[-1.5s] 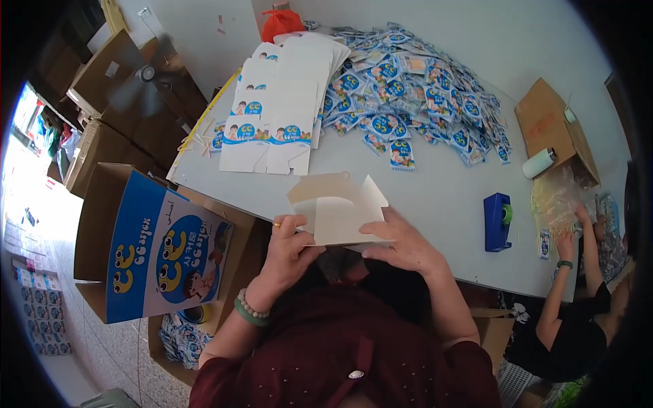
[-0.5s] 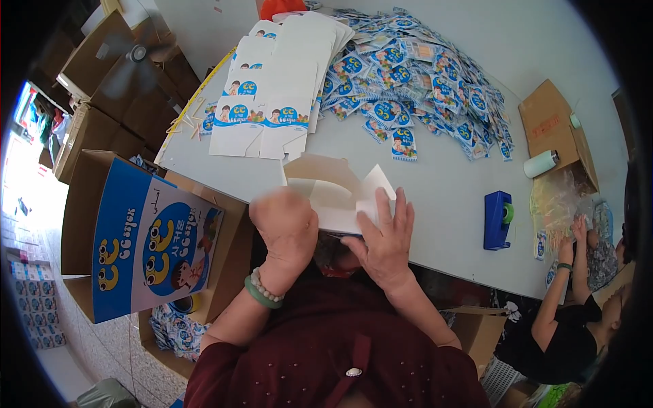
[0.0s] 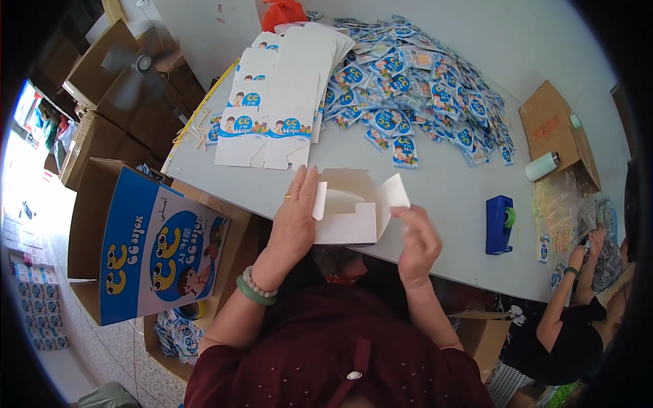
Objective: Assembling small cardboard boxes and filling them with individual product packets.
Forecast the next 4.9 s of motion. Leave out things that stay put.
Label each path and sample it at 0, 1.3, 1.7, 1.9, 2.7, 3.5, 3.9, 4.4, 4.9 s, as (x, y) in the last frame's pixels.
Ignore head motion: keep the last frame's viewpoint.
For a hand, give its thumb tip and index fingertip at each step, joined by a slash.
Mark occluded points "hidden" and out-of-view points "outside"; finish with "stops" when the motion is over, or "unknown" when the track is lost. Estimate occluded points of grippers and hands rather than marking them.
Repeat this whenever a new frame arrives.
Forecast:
small white cardboard box: (349, 208) (346, 224) (346, 227) (347, 228) (347, 243) (257, 193) (238, 190) (236, 162) (237, 155)
stack of flat box blanks: (280, 98) (280, 98) (280, 98) (280, 98) (280, 98) (280, 98) (274, 91) (285, 74) (279, 77)
left hand: (314, 206)/(308, 167) (325, 205)/(327, 191) (324, 201)/(319, 183) (324, 201)/(319, 184) (325, 208)/(321, 205) (232, 201)/(213, 187) (212, 208)/(208, 194) (206, 180)/(200, 165) (212, 200)/(203, 191)
right hand: (400, 225)/(399, 215) (365, 217)/(354, 201) (359, 220)/(353, 187) (352, 215)/(350, 191) (395, 218)/(387, 214) (305, 213)/(310, 181) (284, 177)/(275, 146) (270, 128)/(268, 109) (333, 147)/(331, 129)

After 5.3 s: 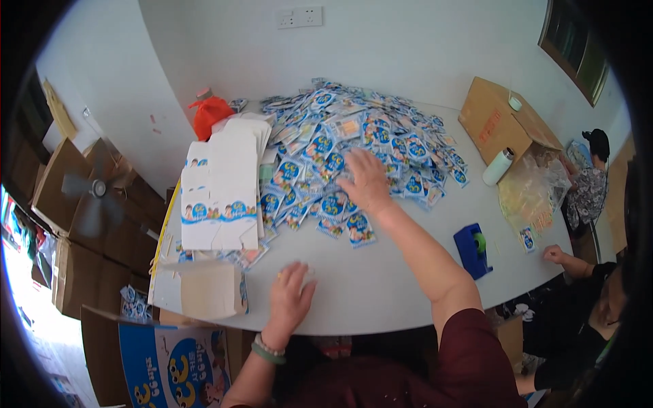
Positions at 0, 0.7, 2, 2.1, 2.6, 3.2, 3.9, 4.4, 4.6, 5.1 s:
bunch of blue candy packets: hidden hidden (315, 257) (315, 256) (298, 283) (299, 299) (300, 293) (303, 301) (304, 299) (295, 299)
left hand: (311, 279)/(304, 264) (322, 162)/(315, 154) (319, 262)/(303, 250) (318, 264)/(303, 254) (297, 276)/(298, 267) (292, 288)/(294, 281) (299, 282)/(298, 275) (302, 291)/(298, 282) (300, 290)/(297, 281) (303, 296)/(291, 282)
right hand: (344, 179)/(349, 156) (364, 152)/(367, 141) (344, 255)/(359, 243) (343, 255)/(358, 241) (350, 252)/(359, 245) (332, 286)/(325, 282) (342, 262)/(352, 249) (338, 251)/(330, 238) (342, 235)/(335, 228) (348, 269)/(351, 254)

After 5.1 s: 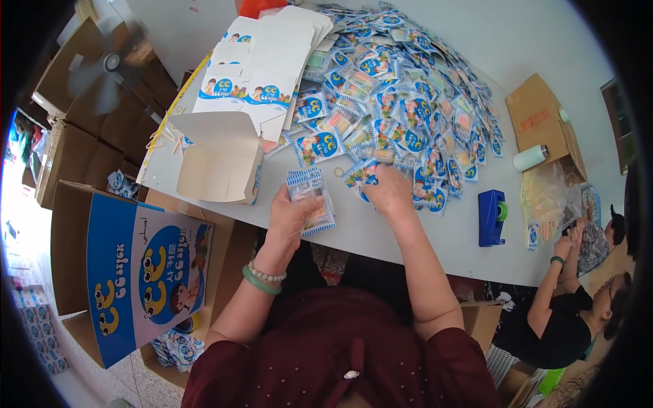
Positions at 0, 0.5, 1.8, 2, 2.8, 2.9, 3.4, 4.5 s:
bunch of blue candy packets: (311, 201) (293, 193) (309, 203) (313, 203) (330, 200) (329, 200) (331, 201) (324, 200)
blue candy packet: hidden hidden hidden hidden (453, 183) (465, 184) (441, 152) hidden
left hand: (321, 200)/(312, 181) (296, 185)/(301, 179) (311, 188)/(310, 190) (312, 188)/(314, 190) (333, 191)/(330, 184) (334, 191)/(331, 183) (337, 190)/(333, 184) (327, 192)/(329, 184)
right hand: (371, 187)/(378, 173) (302, 209)/(310, 192) (445, 115)/(443, 105) (451, 120)/(442, 111) (459, 188)/(465, 185) (456, 193)/(461, 191) (443, 153)/(440, 157) (432, 180)/(431, 167)

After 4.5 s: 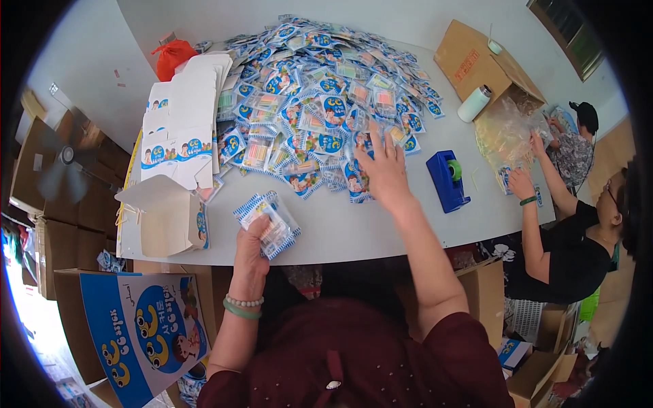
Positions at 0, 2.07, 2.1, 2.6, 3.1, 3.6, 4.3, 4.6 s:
bunch of blue candy packets: (268, 224) (274, 222) (273, 224) (276, 223) (274, 225) (268, 218) (120, 250) (177, 226)
blue candy packet: hidden (377, 148) (377, 146) (366, 131) hidden hidden hidden hidden
left hand: (267, 216)/(269, 208) (271, 222)/(273, 211) (270, 223)/(272, 212) (271, 221)/(273, 211) (270, 225)/(271, 213) (272, 208)/(267, 200) (160, 226)/(147, 213) (201, 217)/(173, 212)
right hand: (367, 168)/(360, 157) (374, 156)/(380, 139) (375, 153)/(379, 137) (381, 146)/(368, 134) (419, 147)/(418, 131) (290, 223)/(287, 188) (209, 206)/(200, 186) (248, 210)/(244, 206)

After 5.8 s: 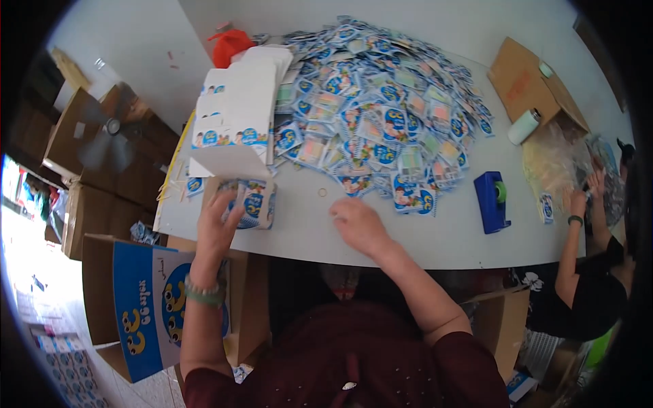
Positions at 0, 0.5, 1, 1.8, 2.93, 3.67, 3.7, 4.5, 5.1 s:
small white cardboard box: (237, 189) (226, 194) (224, 199) stops
bunch of blue candy packets: hidden (389, 189) (371, 210) (348, 217) (367, 224) (319, 223) (319, 223) (339, 208) (327, 211)
blue candy packet: hidden hidden hidden hidden hidden (405, 136) (397, 132) (366, 191) hidden
left hand: (242, 210)/(237, 192) (261, 225)/(256, 229) (361, 191)/(338, 190) (342, 207)/(346, 199) (355, 214)/(359, 202) (319, 211)/(318, 204) (319, 212)/(318, 204) (325, 197)/(332, 189) (326, 204)/(323, 196)
right hand: (343, 215)/(339, 210) (387, 217)/(401, 191) (385, 245)/(391, 229) (362, 212)/(367, 212) (381, 220)/(383, 207) (411, 140)/(412, 129) (407, 137)/(403, 124) (365, 183)/(369, 180) (394, 142)/(403, 138)

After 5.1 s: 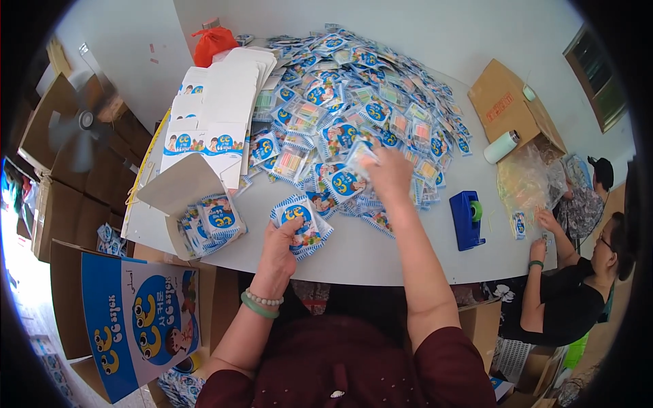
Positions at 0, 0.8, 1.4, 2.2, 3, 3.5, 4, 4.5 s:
bunch of blue candy packets: (301, 225) (310, 220) (289, 226) (302, 226) (302, 234) stops
blue candy packet: hidden hidden hidden hidden hidden hidden (366, 154) (358, 170)
left hand: (301, 219)/(297, 209) (300, 212)/(305, 203) (292, 218)/(290, 205) (284, 216)/(297, 206) (296, 224)/(297, 215) (294, 233)/(295, 221) stops
right hand: (372, 158)/(382, 153) (316, 217)/(324, 207) (389, 156)/(376, 147) (298, 236)/(310, 218) (371, 189)/(379, 188) (333, 183)/(339, 174) (358, 151)/(360, 149) (349, 166)/(358, 155)

